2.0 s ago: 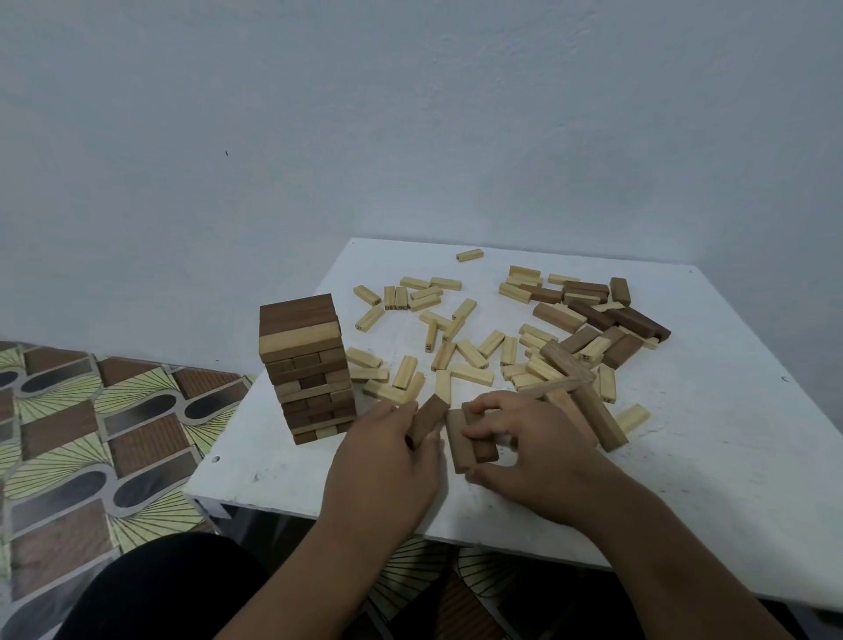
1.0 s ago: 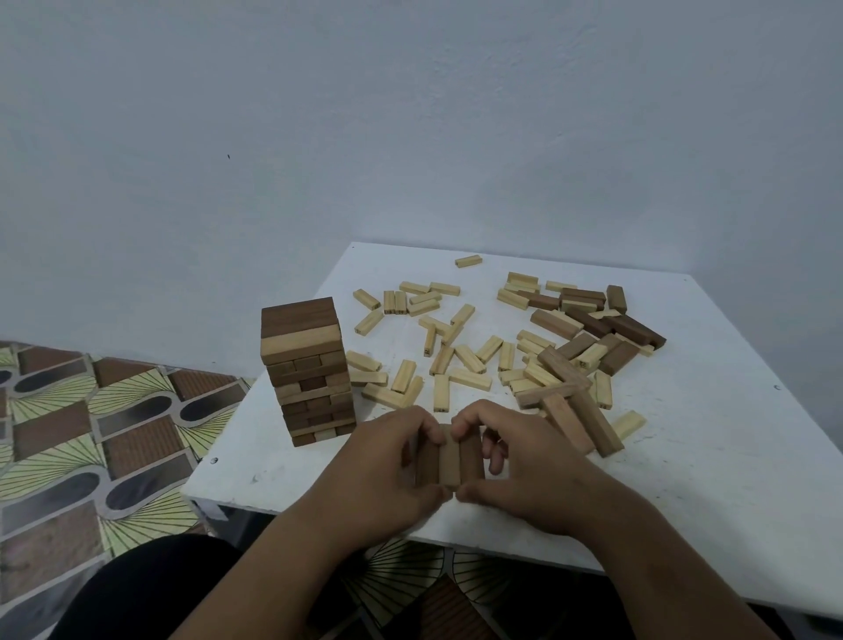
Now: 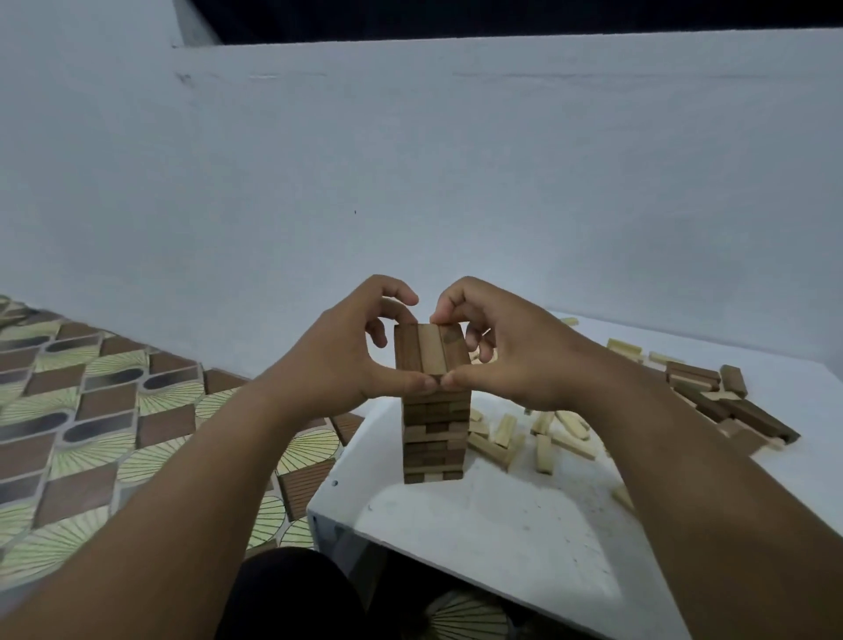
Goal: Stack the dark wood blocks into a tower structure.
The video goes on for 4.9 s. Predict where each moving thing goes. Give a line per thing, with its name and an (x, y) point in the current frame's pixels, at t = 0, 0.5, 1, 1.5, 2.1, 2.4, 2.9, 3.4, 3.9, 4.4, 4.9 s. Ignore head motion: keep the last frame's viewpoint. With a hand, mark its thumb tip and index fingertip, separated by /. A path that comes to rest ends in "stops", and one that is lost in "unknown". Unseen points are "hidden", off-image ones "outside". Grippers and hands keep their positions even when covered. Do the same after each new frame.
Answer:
three medium brown wood blocks: (686, 502) (686, 502) (686, 502) (686, 502) (673, 493) (662, 482) (561, 510) (554, 515) stops
left hand: (436, 386)/(417, 301) (438, 390)/(419, 312) (448, 379)/(427, 301) (701, 484)/(698, 453) (647, 481)/(666, 475) (622, 460)/(628, 444) (563, 492)/(545, 505) (538, 504)/(538, 509) (528, 526)/(547, 522) (535, 543)/(540, 525) (544, 549)/(550, 515)
right hand: (443, 382)/(440, 324) (445, 390)/(431, 332) (500, 371)/(494, 311) (731, 488)/(726, 476) (697, 515)/(717, 495) (682, 495)/(712, 488) (568, 508)/(572, 504) (547, 547)/(569, 488) (570, 557)/(569, 530) (583, 552)/(574, 528) (579, 550)/(572, 512)

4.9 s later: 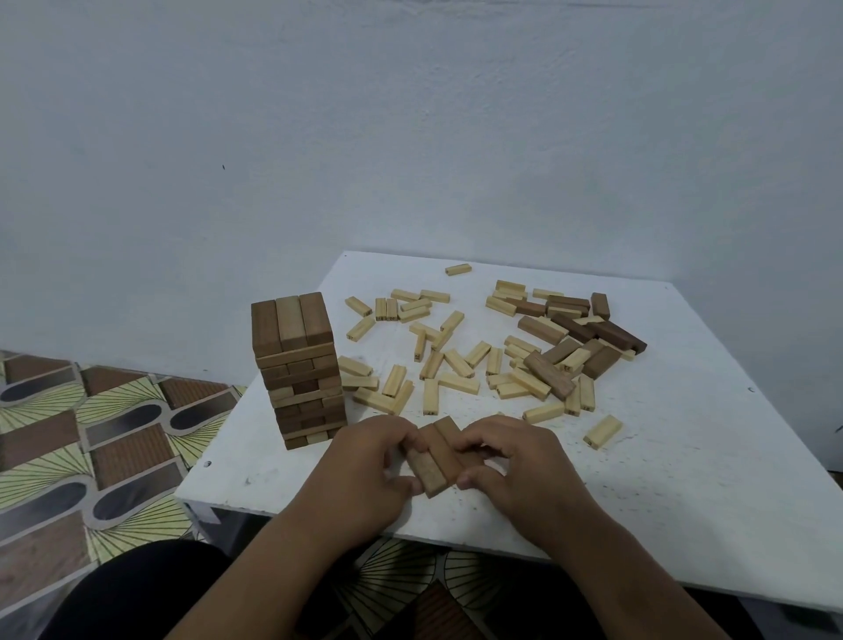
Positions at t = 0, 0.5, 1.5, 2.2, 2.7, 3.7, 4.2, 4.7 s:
three medium brown wood blocks: (441, 454) (441, 462) (440, 461) (433, 339) (289, 293) (293, 309) stops
left hand: (426, 484)/(428, 452) (420, 497)/(430, 475) (417, 497)/(420, 440) (403, 387)/(364, 324) (250, 327)/(198, 296) (259, 335)/(206, 284) (282, 347)/(249, 283) (517, 407)/(534, 375)
right hand: (456, 478)/(449, 445) (462, 499)/(466, 458) (462, 497)/(465, 427) (472, 384)/(491, 310) (322, 320)/(339, 260) (323, 328)/(339, 270) (378, 349)/(396, 294) (553, 400)/(562, 362)

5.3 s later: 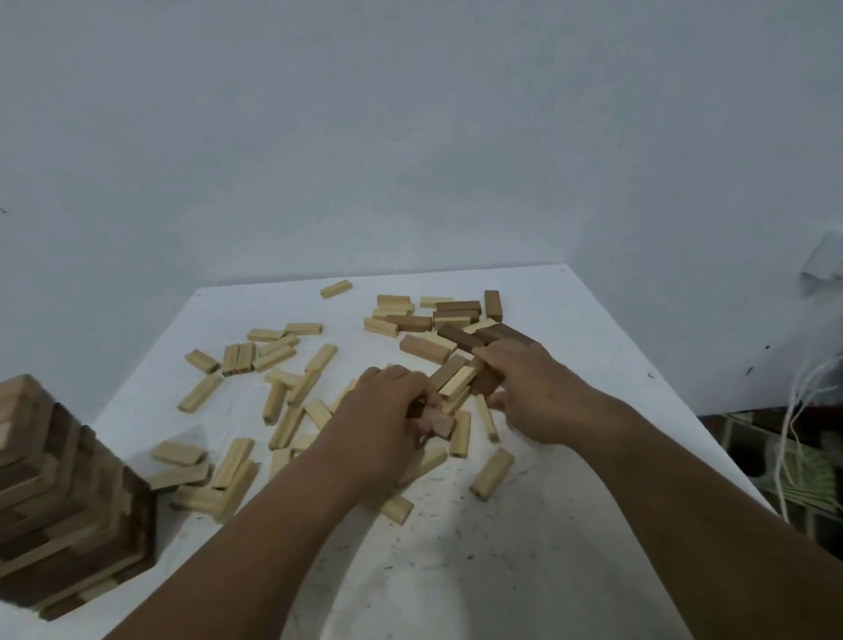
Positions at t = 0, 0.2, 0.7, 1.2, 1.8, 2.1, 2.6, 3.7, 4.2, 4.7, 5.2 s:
three brown wood blocks: (461, 396) (462, 395) (429, 389) (290, 571) (275, 596) (261, 608) (255, 612) outside outside outside outside
left hand: (418, 420)/(439, 409) (414, 407)/(421, 396) (323, 470)/(315, 463) (217, 596)/(242, 544) outside outside/(204, 597) outside/(204, 541) outside outside outside outside
right hand: (491, 398)/(468, 363) (501, 393)/(489, 381) (421, 407)/(448, 385) (292, 595)/(334, 568) outside/(279, 593) outside/(266, 619) outside/(228, 575) outside outside outside (27, 408)/outside

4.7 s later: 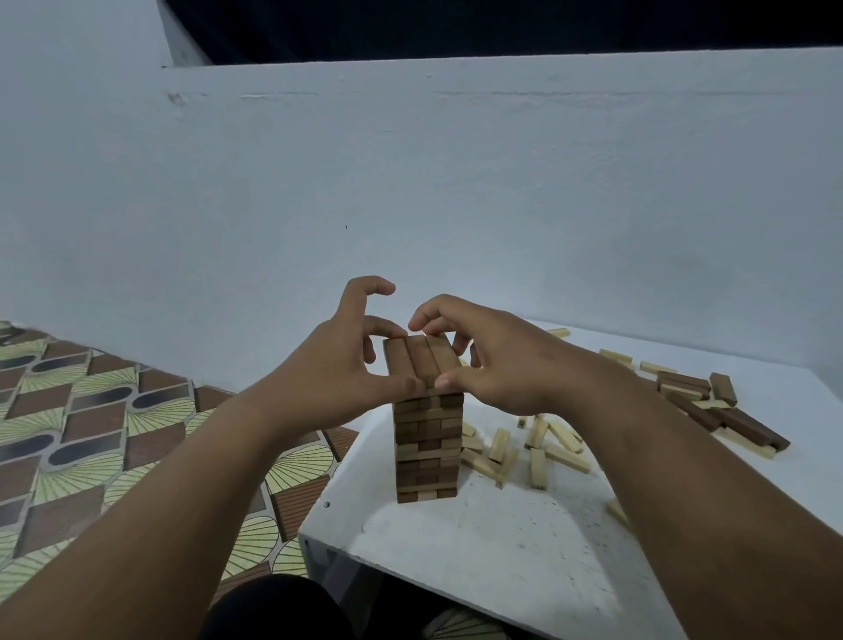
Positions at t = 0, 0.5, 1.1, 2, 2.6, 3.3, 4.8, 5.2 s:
three very dark wood blocks: (740, 424) (740, 424) (740, 424) (762, 420) (665, 444) (603, 530) (568, 539) (561, 540)
left hand: (429, 382)/(397, 289) (484, 342)/(465, 262) (737, 422)/(738, 417) (699, 391)/(699, 393) (604, 434)/(612, 428) (556, 553)/(566, 545) (532, 562)/(551, 530) (541, 573)/(543, 530)
right hand: (434, 380)/(412, 328) (512, 366)/(501, 317) (796, 443)/(785, 424) (767, 433)/(761, 416) (665, 463)/(675, 443) (621, 531)/(630, 521) (572, 573)/(574, 517) (551, 601)/(559, 527)

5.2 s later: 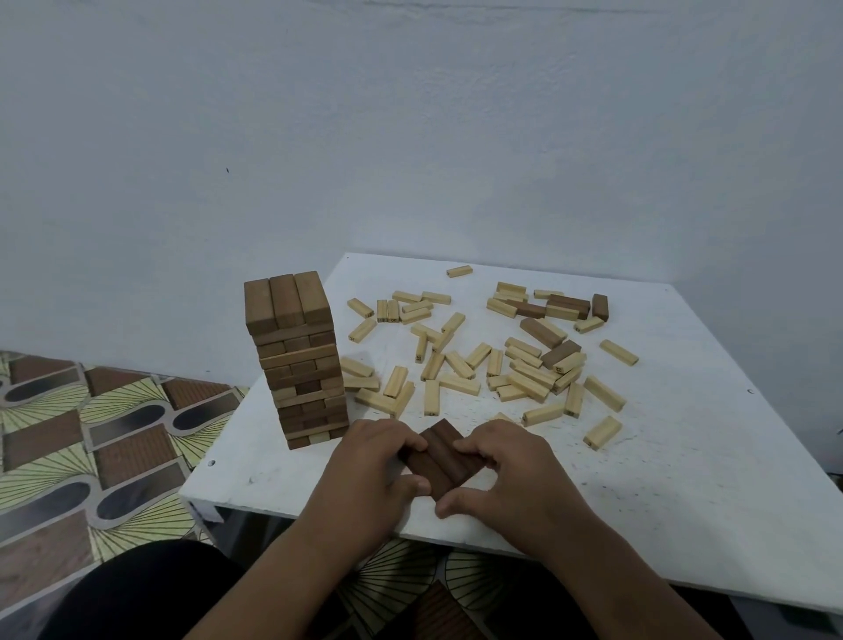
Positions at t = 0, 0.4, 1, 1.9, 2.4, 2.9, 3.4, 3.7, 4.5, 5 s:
three very dark wood blocks: (444, 457) (444, 462) (445, 462) (292, 245) (282, 282) stops
left hand: (428, 489)/(429, 451) (408, 490)/(429, 462) (420, 489)/(418, 420) (244, 274)/(196, 211) (245, 309)/(197, 253) (173, 266)/(224, 260) (195, 265)/(275, 285) (172, 263)/(243, 255) (512, 258)/(524, 238) (542, 308)/(547, 295)
right hand: (427, 510)/(444, 445) (459, 501)/(463, 450) (466, 500)/(469, 431) (329, 282)/(346, 184) (317, 302)/(322, 210) (348, 244)/(317, 245) (325, 244)/(309, 255) (336, 247)/(329, 257) (538, 276)/(529, 292) (599, 318)/(592, 289)

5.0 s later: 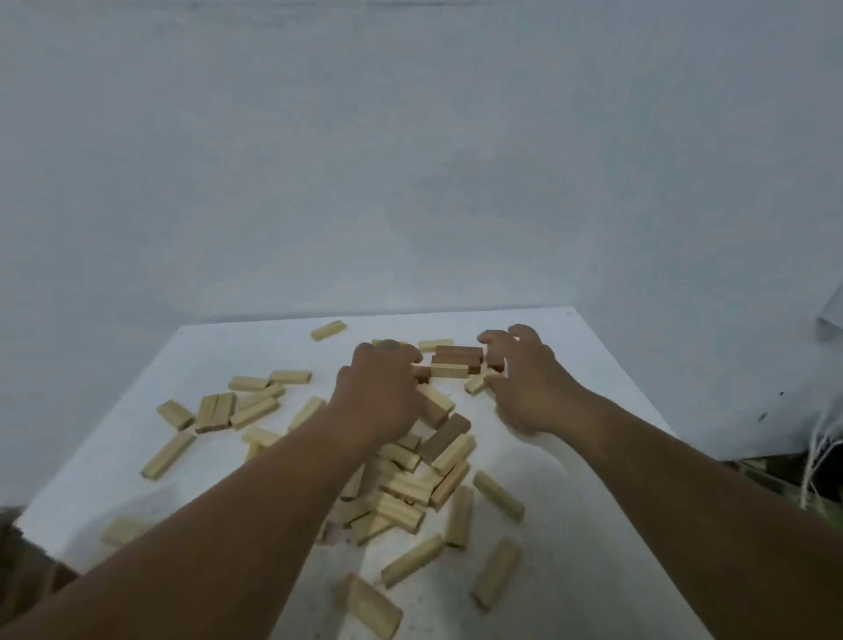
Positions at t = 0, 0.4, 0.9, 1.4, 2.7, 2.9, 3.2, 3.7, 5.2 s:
bunch of dark brown wood blocks: (461, 356) (459, 357) (451, 358) (467, 355) (422, 438) (307, 577) (285, 591) outside outside
bunch of brown wood blocks: (420, 373) (423, 374) (402, 339) (423, 408) (342, 458) (255, 574) (224, 615) outside outside
left hand: (413, 378)/(421, 356) (420, 373)/(420, 369) (393, 344)/(402, 325) (408, 420)/(423, 394) (354, 451)/(328, 497) (259, 555)/(234, 617) (223, 598)/outside outside outside
right hand: (488, 376)/(477, 338) (463, 376)/(465, 349) (471, 370)/(452, 347) (479, 368)/(476, 346) (416, 454)/(438, 414) (299, 589)/(328, 539) (279, 610)/(302, 558) outside/(298, 635) outside

